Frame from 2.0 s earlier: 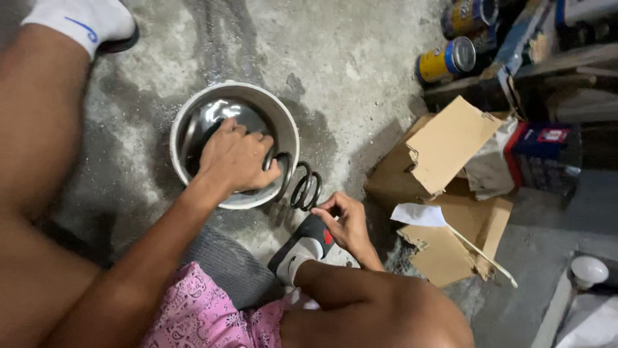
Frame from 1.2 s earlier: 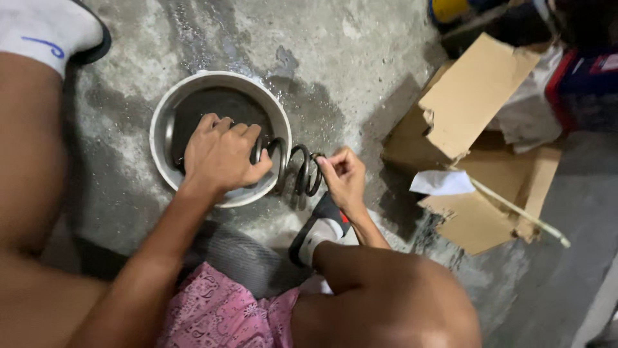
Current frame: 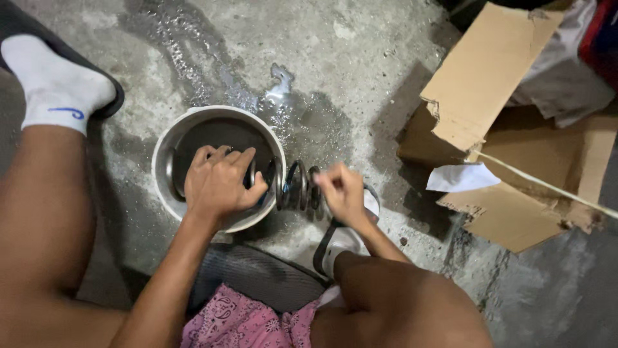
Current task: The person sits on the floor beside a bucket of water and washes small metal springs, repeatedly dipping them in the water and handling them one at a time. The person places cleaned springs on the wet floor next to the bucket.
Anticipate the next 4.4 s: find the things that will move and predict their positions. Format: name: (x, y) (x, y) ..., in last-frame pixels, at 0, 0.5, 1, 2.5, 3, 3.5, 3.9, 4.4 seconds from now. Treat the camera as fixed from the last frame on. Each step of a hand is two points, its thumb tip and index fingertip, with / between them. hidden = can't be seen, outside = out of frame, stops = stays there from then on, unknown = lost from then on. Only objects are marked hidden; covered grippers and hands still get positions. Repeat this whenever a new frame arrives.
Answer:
black metal coil spring: (249, 180) (248, 175) (252, 175) (265, 172) (264, 170) (265, 170) (257, 173) (213, 180)
small dark piece of sandpaper: (316, 175) (313, 189) (329, 166) (326, 154) (329, 154) (343, 164) (342, 183) (307, 182)
left hand: (259, 176)/(250, 151) (261, 170)/(248, 151) (264, 168)/(248, 155) (274, 166)/(257, 160) (274, 163)/(255, 159) (275, 163)/(255, 162) (265, 160)/(247, 137) (203, 129)/(203, 136)
right hand: (317, 179)/(324, 183) (314, 188)/(325, 192) (329, 167)/(338, 173) (330, 168)/(329, 164) (335, 166)/(331, 164) (337, 164)/(346, 170) (349, 185)/(340, 183) (315, 180)/(305, 182)

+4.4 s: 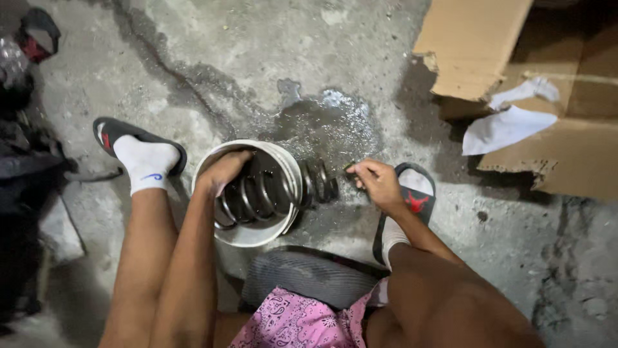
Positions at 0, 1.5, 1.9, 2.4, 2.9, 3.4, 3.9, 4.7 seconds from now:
black metal coil spring: (273, 193) (292, 179) (295, 177) (297, 175) (295, 176) (292, 175) (292, 174) (266, 183)
small dark piece of sandpaper: (351, 172) (349, 161) (353, 146) (359, 123) (356, 110) (354, 126) (353, 115) (373, 137)
left hand: (250, 154)/(256, 159) (296, 167)/(291, 170) (306, 159)/(297, 163) (310, 157)/(300, 162) (310, 156)/(302, 162) (309, 158)/(302, 163) (310, 157)/(302, 161) (179, 160)/(167, 152)
right hand: (357, 168)/(349, 173) (345, 158)/(358, 157) (347, 142)/(356, 138) (356, 130)/(378, 129) (357, 115)/(363, 111) (357, 128)/(361, 127) (358, 120)/(373, 121) (372, 140)/(366, 131)

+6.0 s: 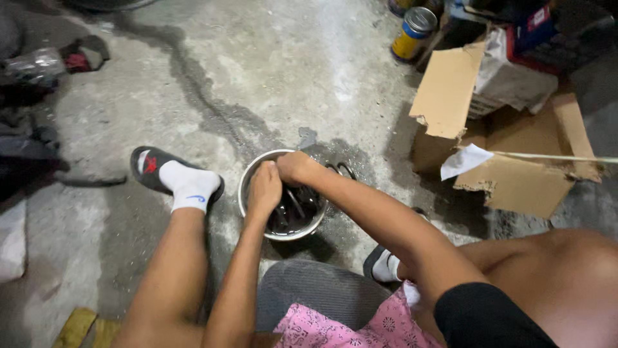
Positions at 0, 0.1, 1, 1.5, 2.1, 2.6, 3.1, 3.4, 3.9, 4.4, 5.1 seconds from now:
small dark piece of sandpaper: hidden hidden (359, 177) (339, 188) (336, 180) (350, 194) (338, 183) (332, 188) (335, 183) (341, 174) (342, 177)
left hand: (273, 163)/(274, 163) (273, 162)/(271, 163) (320, 196)/(303, 172) (307, 208)/(293, 184) (311, 209)/(296, 185) (310, 207)/(295, 184) (302, 210)/(291, 187) (300, 209)/(291, 185) (300, 208)/(290, 186) (309, 206)/(295, 183) (311, 205)/(297, 183)
right hand: (277, 179)/(280, 177) (276, 178)/(278, 177) (358, 181)/(355, 175) (340, 183)/(343, 183) (344, 187)/(346, 188) (343, 184)/(348, 185) (344, 185)/(346, 179) (329, 200)/(334, 184) (336, 192)/(339, 178) (345, 184)/(344, 170) (346, 185)/(347, 171)

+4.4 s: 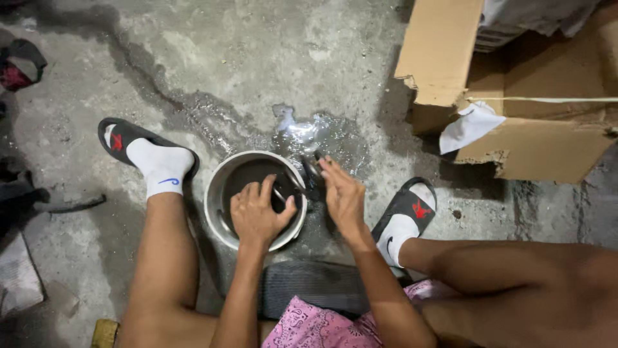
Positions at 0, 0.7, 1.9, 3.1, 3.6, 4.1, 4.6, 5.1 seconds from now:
black metal coil spring: (280, 195) (282, 188) (283, 187) hidden hidden hidden (273, 183) (271, 204)
small dark piece of sandpaper: (320, 158) (323, 159) (321, 154) hidden hidden hidden (326, 151) (334, 163)

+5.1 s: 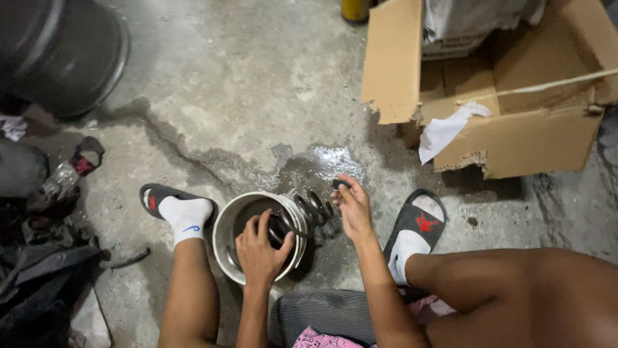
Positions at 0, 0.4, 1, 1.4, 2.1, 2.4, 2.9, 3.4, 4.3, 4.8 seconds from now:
small dark piece of sandpaper: (340, 184) (344, 185) (342, 188) (328, 202) (327, 204) (327, 206) (324, 197) (319, 195) (327, 202) (331, 206)
left hand: (288, 235)/(268, 212) (283, 235)/(267, 212) (287, 231)/(273, 215) (278, 232)/(263, 216) (283, 223)/(273, 215) stops
right hand: (341, 188)/(340, 177) (344, 187)/(346, 176) (344, 183)/(341, 176) (331, 192)/(327, 187) (321, 202)/(323, 197) (323, 209)/(330, 207) (330, 197)/(340, 205) (326, 196)/(336, 205) (322, 198)/(326, 204) (320, 204)/(327, 206)

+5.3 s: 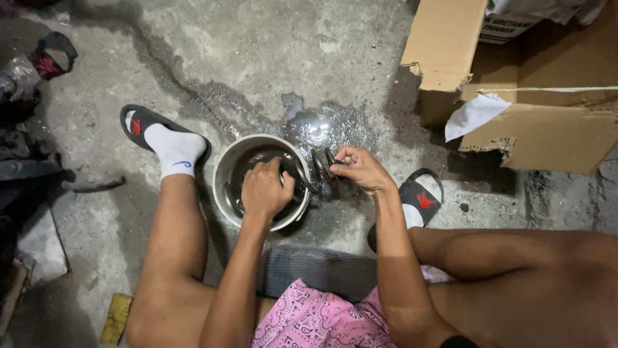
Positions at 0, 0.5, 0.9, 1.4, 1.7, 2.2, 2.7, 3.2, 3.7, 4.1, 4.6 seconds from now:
small dark piece of sandpaper: (337, 162) (335, 145) (330, 153) (331, 164) (332, 158) (350, 146) (333, 143) (341, 161) (325, 152) (336, 167) (353, 173)
right hand: (329, 164)/(333, 162) (333, 150)/(333, 147) (332, 159)/(329, 153) (330, 166)/(328, 158) (332, 160)/(332, 156) (349, 150)/(349, 144) (339, 149)/(341, 146) (337, 146)/(338, 146) (330, 151)/(330, 150) (337, 159)/(337, 156) (356, 173)/(359, 173)

